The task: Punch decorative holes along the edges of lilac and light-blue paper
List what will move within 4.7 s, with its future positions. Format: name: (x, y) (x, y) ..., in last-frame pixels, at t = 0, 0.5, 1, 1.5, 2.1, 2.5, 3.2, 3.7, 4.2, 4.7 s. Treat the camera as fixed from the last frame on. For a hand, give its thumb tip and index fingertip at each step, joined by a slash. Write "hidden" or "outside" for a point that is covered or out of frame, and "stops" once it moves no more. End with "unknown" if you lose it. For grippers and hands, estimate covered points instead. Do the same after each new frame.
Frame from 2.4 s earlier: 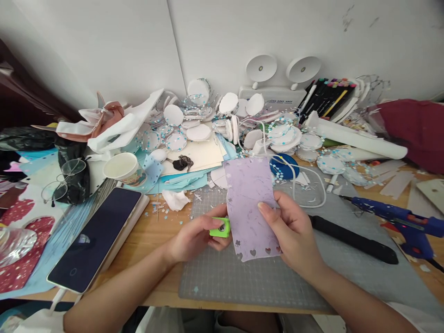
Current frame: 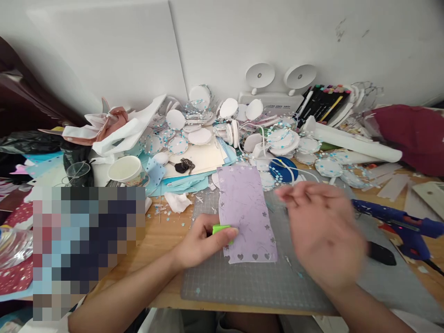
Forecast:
lilac paper sheet with punched shapes: (247, 214) (248, 218) (242, 215) (256, 212) (242, 205) (244, 215) (244, 213) (239, 208) (241, 231) (255, 263)
small green craft punch: (221, 230) (220, 236) (215, 234) (208, 215) (202, 220) (208, 226) (212, 237) (204, 215) (212, 215) (210, 200)
left hand: (237, 231)/(217, 246) (237, 238)/(217, 251) (232, 237)/(208, 248) (219, 217)/(227, 212) (227, 221)/(227, 221) (234, 228)/(236, 227) (237, 237)/(243, 237) (224, 210)/(222, 213) (222, 205)/(225, 210) (208, 203)/(216, 192)

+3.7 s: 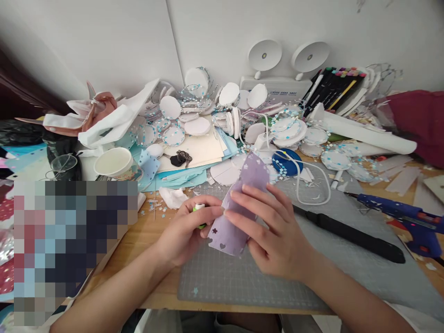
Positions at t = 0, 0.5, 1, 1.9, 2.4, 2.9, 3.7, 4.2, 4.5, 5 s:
lilac paper sheet with punched shapes: (239, 205) (241, 233) (258, 267) (246, 260) (251, 261) (245, 282) (242, 283) (232, 292) (226, 258) (213, 251)
small green craft punch: (200, 215) (208, 214) (206, 198) (227, 222) (229, 235) (221, 245) (218, 251) (228, 235) (247, 213) (235, 226)
left hand: (222, 208)/(221, 211) (220, 203)/(224, 208) (204, 202)/(213, 189) (243, 248)/(237, 205) (245, 257)/(238, 243) (244, 266)/(219, 266) (243, 272)/(211, 264) (247, 245)/(229, 260) (237, 239)/(239, 233) (220, 228)/(224, 238)
right hand: (253, 229)/(228, 217) (241, 239)/(223, 207) (253, 214)/(248, 219) (252, 230)/(253, 239) (249, 230)/(261, 250) (241, 243)/(256, 261) (236, 242)/(250, 261) (231, 259)/(222, 235) (242, 225)/(243, 204) (232, 243)/(226, 219)

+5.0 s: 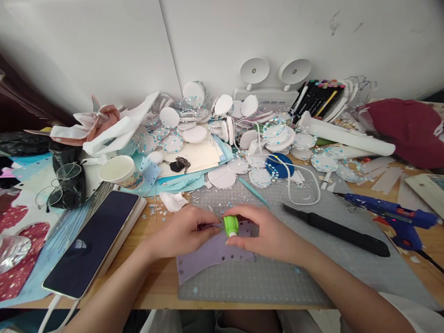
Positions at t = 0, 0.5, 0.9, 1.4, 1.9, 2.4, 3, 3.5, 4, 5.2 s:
lilac paper sheet with punched shapes: (212, 250) (210, 248) (214, 248) (203, 271) (205, 261) (208, 257) (208, 267) (208, 283) (198, 276) (224, 288)
small green craft punch: (231, 226) (232, 228) (232, 224) (229, 234) (227, 228) (234, 218) (245, 198) (243, 194) (248, 192) (241, 186)
left hand: (218, 228)/(222, 237) (216, 231)/(221, 238) (218, 238)/(218, 229) (231, 256)/(217, 241) (230, 247)/(218, 237) (221, 249)/(213, 241) (220, 265)/(210, 257) (226, 280)/(213, 269) (214, 252)/(219, 228) (211, 239)/(215, 244)
right hand: (229, 241)/(223, 219) (227, 245)/(225, 228) (226, 236)/(227, 231) (234, 245)/(228, 243) (233, 238)/(231, 241) (230, 230)/(226, 224) (252, 191)/(233, 197) (247, 193)/(232, 189) (240, 198)/(240, 191) (229, 237)/(225, 245)

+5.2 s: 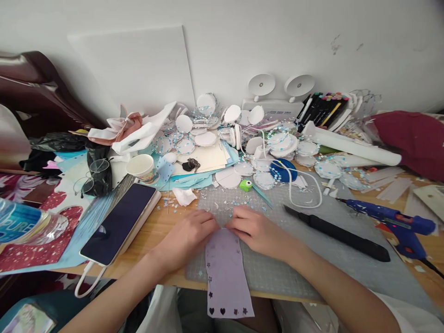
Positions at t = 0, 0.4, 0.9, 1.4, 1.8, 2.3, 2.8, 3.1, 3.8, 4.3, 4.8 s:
lilac paper sheet with punched shapes: (226, 271) (227, 272) (227, 273) (232, 276) (222, 257) (221, 254) (224, 253) (222, 253) stops
black utility knife: (340, 234) (340, 234) (340, 234) (340, 234) (340, 234) (327, 229) (279, 282) (278, 269) (279, 259) (272, 247) (263, 240)
left hand: (216, 228)/(219, 234) (218, 238)/(223, 235) (215, 254)/(224, 232) (229, 269)/(223, 235) (218, 268)/(224, 235) (212, 272)/(229, 243) (214, 272)/(229, 242) (214, 272)/(229, 240) stops
right hand: (232, 229)/(228, 235) (235, 232)/(227, 238) (241, 245)/(225, 234) (245, 261)/(230, 236) (247, 288)/(231, 260) (340, 243)/(331, 222) (306, 307)/(278, 280) (305, 289)/(275, 264) (299, 270)/(268, 250) (291, 251)/(263, 241) (282, 244)/(254, 234)

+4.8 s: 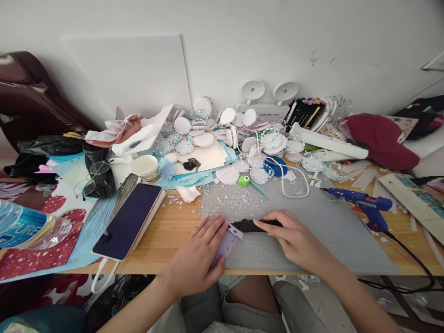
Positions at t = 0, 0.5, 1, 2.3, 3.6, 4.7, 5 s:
lilac paper sheet with punched shapes: (228, 242) (228, 242) (226, 238) (225, 238) (242, 277) (213, 229) (218, 235)
small green craft punch: (243, 180) (243, 180) (243, 180) (243, 180) (243, 180) (243, 183) (253, 189)
black utility knife: (264, 226) (262, 222) (258, 216) (280, 204) (333, 223) stops
left hand: (221, 259)/(233, 227) (221, 260)/(234, 229) (220, 258)/(230, 225) (221, 264)/(229, 233) (182, 288)/(179, 300) (224, 203)/(214, 212) (231, 213)/(220, 223)
right hand: (279, 229)/(255, 222) (274, 226)/(251, 219) (270, 219)/(250, 215) (293, 215)/(280, 199) (254, 244)/(256, 249) (243, 186)/(239, 178) (240, 190)/(249, 191)

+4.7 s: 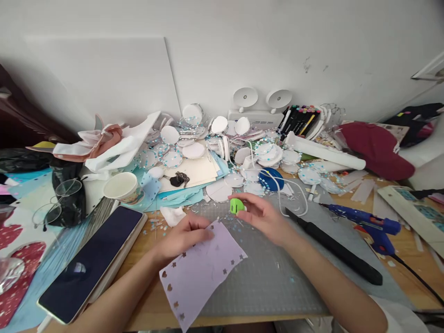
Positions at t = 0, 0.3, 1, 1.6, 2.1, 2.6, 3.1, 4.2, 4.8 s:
lilac paper sheet with punched shapes: (201, 272) (207, 281) (216, 265) (214, 268) (213, 267) (213, 267) (215, 272) (209, 278) (210, 259)
small green craft punch: (237, 206) (248, 214) (236, 216) (233, 228) (233, 229) (233, 230) (232, 232) (226, 236) (233, 227)
left hand: (215, 235)/(203, 246) (223, 249)/(209, 261) (221, 233)/(205, 247) (221, 238)/(204, 247) (221, 237)/(206, 247) (220, 239)/(207, 251) (226, 243)/(211, 248) (235, 261)/(215, 246) (224, 234)/(220, 244)
right hand: (236, 212)/(232, 200) (233, 219)/(243, 218) (233, 225)/(232, 211) (226, 244)/(226, 224) (229, 242)/(223, 225) (227, 245)/(225, 232) (225, 243)/(226, 237) (221, 246)/(225, 244) (228, 238)/(227, 228)

